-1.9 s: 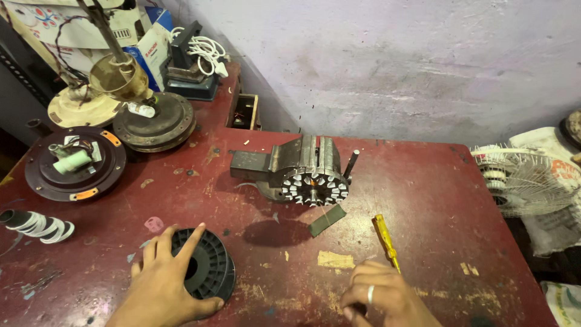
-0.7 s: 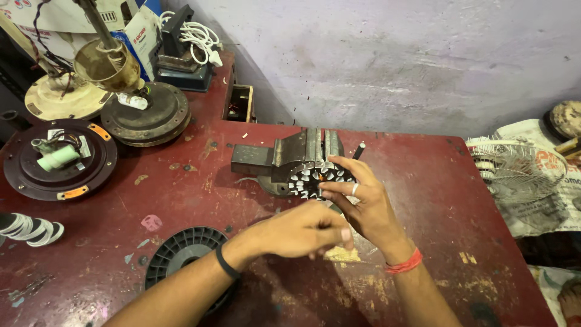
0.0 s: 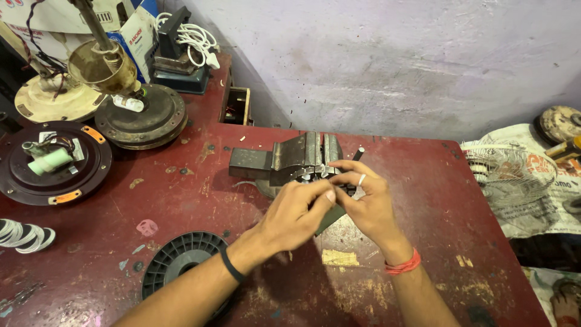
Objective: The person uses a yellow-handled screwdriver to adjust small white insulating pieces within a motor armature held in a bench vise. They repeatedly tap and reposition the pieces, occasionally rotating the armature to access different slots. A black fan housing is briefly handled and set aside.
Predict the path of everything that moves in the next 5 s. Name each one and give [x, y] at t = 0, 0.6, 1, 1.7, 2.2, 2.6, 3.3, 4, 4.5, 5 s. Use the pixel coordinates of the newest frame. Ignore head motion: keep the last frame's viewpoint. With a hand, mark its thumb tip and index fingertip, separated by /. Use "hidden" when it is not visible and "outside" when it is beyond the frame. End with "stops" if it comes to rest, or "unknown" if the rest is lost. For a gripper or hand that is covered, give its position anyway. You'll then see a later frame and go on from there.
left hand: [330, 192]/[329, 201] [320, 175]/[313, 195] [323, 179]/[314, 196] [320, 178]/[315, 198] [323, 181]/[314, 201] [324, 179]/[315, 199] [327, 188]/[323, 211] [320, 200]/[319, 220] [327, 213]/[309, 234] [328, 242]/[312, 258]
right hand: [335, 188]/[331, 180] [333, 177]/[333, 165] [332, 177]/[325, 162] [326, 183]/[315, 163] [320, 172]/[314, 164] [318, 160]/[318, 165] [329, 164]/[314, 157] [326, 190]/[335, 156] [325, 190]/[329, 173] [335, 186]/[341, 165]

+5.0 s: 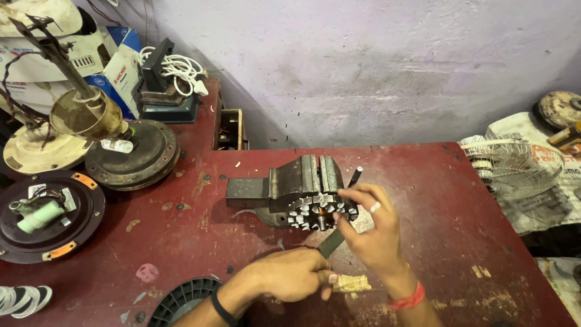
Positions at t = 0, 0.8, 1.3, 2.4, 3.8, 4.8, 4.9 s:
left hand: [338, 279]/[322, 297] [323, 210]/[318, 243] [321, 208]/[315, 237] [331, 243]/[312, 270] outside/[307, 322] outside outside
right hand: [339, 217]/[342, 195] [337, 219]/[338, 213] [327, 223]/[323, 196] [325, 228]/[323, 200] [323, 267]/[321, 254] [348, 236]/[333, 235] [338, 233]/[328, 231]

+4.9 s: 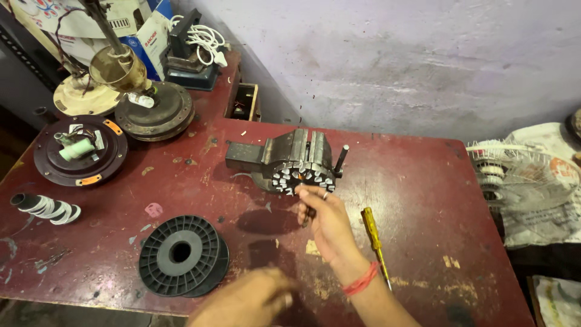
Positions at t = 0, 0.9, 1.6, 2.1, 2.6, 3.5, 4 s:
black plastic spool of copper wire: [182, 256] [182, 256] [183, 227] [132, 264] [171, 224] [199, 209] [199, 209]
left hand: [290, 298]/[298, 283] [282, 297]/[286, 275] [184, 220]/[145, 184] [130, 282]/[135, 212] [197, 224]/[158, 186] [291, 206]/[302, 201] [304, 268]/[314, 261]
right hand: [304, 193]/[296, 191] [303, 194]/[296, 191] [345, 251]/[341, 251] [352, 248]/[346, 249] [299, 304]/[296, 308] outside [307, 197]/[301, 177]

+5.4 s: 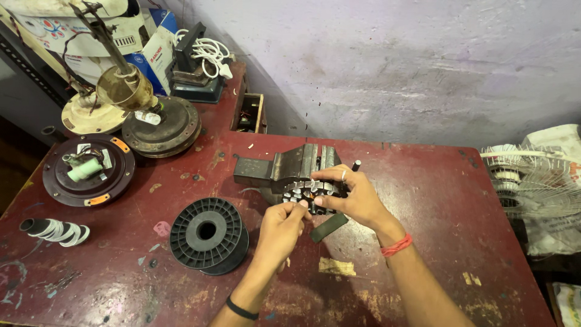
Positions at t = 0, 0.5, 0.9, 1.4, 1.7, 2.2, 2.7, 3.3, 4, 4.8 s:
yellow-handled screwdriver: [389, 267] [389, 267] [389, 267] [389, 267] [389, 267] [389, 267] [389, 267] [389, 267] [389, 267] [403, 226]
left hand: [303, 204]/[308, 221] [301, 220]/[309, 226] [302, 229]/[310, 233] [307, 226]/[313, 226] [294, 243]/[299, 238] [290, 274]/[300, 269] outside/[304, 326] [302, 220]/[313, 217] [142, 204]/[162, 207] [218, 130]/[235, 126]
right hand: [317, 204]/[314, 178] [317, 213]/[315, 184] [317, 201]/[320, 183] [320, 206]/[323, 185] [325, 211]/[330, 182] [336, 214]/[348, 191] [312, 227]/[305, 221] [295, 305]/[291, 300] [403, 260]/[411, 243] [397, 238]/[396, 232]

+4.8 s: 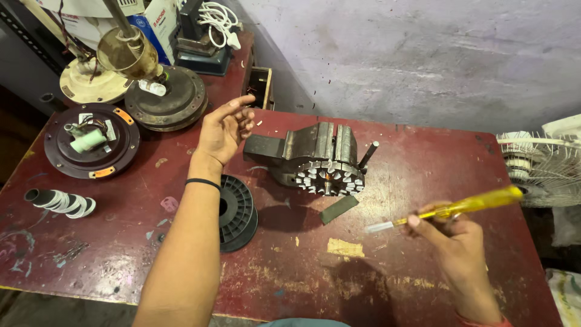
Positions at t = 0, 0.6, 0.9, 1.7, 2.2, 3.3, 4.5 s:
yellow-handled screwdriver: [449, 210] [422, 182] [413, 171] [362, 150] [355, 156] [372, 160] [427, 263]
left hand: [232, 102]/[250, 99] [256, 126]/[257, 128] [256, 127]/[258, 129] [258, 128]/[259, 130] [258, 129]/[260, 131] [262, 128]/[263, 130] [327, 178]/[334, 146]
right hand: [415, 222]/[414, 216] [381, 182]/[379, 180] [370, 173]/[373, 172] [337, 162]/[342, 160] [332, 166]/[337, 168] [344, 165]/[349, 166] [392, 238]/[399, 232]

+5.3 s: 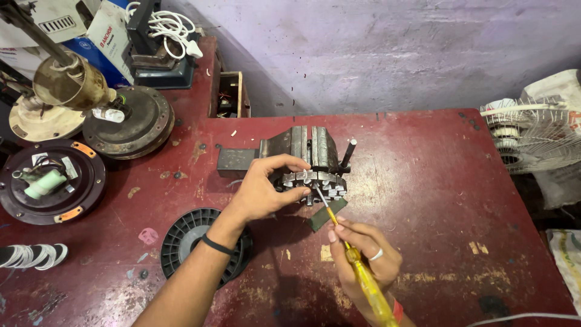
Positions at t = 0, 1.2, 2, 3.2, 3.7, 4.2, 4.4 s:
yellow-handled screwdriver: [357, 263] [410, 265] [394, 238] hidden hidden [374, 260] [374, 260]
left hand: [307, 192]/[306, 169] [303, 184]/[306, 152] [302, 234]/[309, 228] [317, 256]/[316, 259] [292, 178]/[296, 183] [294, 180]/[296, 192] [294, 181]/[295, 197]
right hand: [333, 233]/[339, 229] [372, 234]/[377, 230] [385, 246]/[398, 240] [312, 214]/[310, 201] [311, 200]/[324, 169] [307, 197]/[305, 169] [308, 196]/[305, 169]

